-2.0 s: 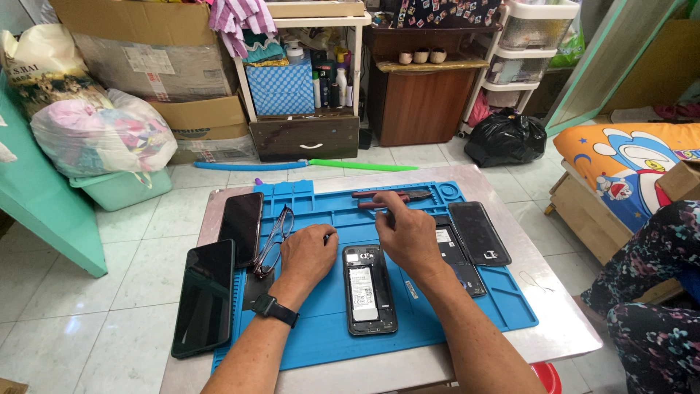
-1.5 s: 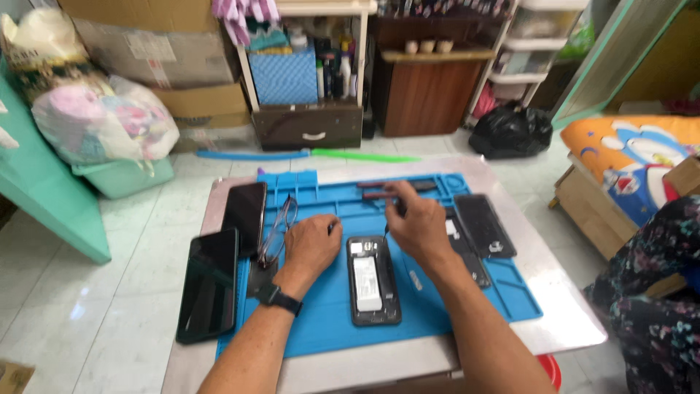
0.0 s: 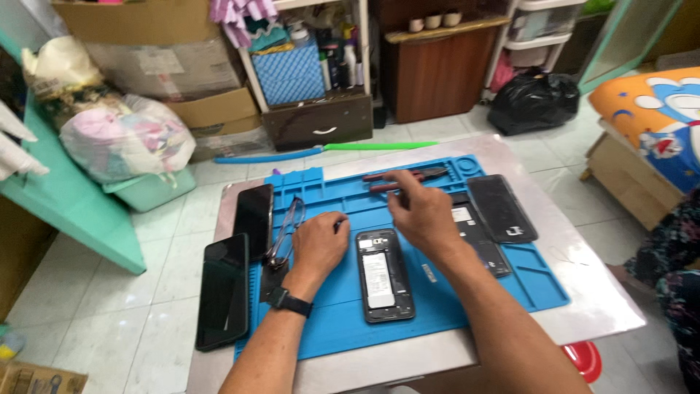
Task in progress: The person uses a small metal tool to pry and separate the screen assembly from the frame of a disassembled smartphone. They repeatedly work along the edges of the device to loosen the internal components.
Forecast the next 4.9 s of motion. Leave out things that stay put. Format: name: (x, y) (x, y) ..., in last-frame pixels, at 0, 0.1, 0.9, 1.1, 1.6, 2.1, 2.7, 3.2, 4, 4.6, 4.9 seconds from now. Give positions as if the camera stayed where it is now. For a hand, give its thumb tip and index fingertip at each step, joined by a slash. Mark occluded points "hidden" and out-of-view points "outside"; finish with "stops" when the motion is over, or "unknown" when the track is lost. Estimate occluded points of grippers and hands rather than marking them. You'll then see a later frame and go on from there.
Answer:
right hand: (392, 198)/(383, 177) (395, 202)/(384, 175) (395, 199)/(383, 180) (393, 199)/(383, 181) (389, 198)/(382, 181) (384, 201)/(379, 179) (377, 206)/(373, 179) (392, 203)/(378, 178) (393, 199)/(385, 180) (384, 204)/(374, 180) (390, 210)/(369, 180)

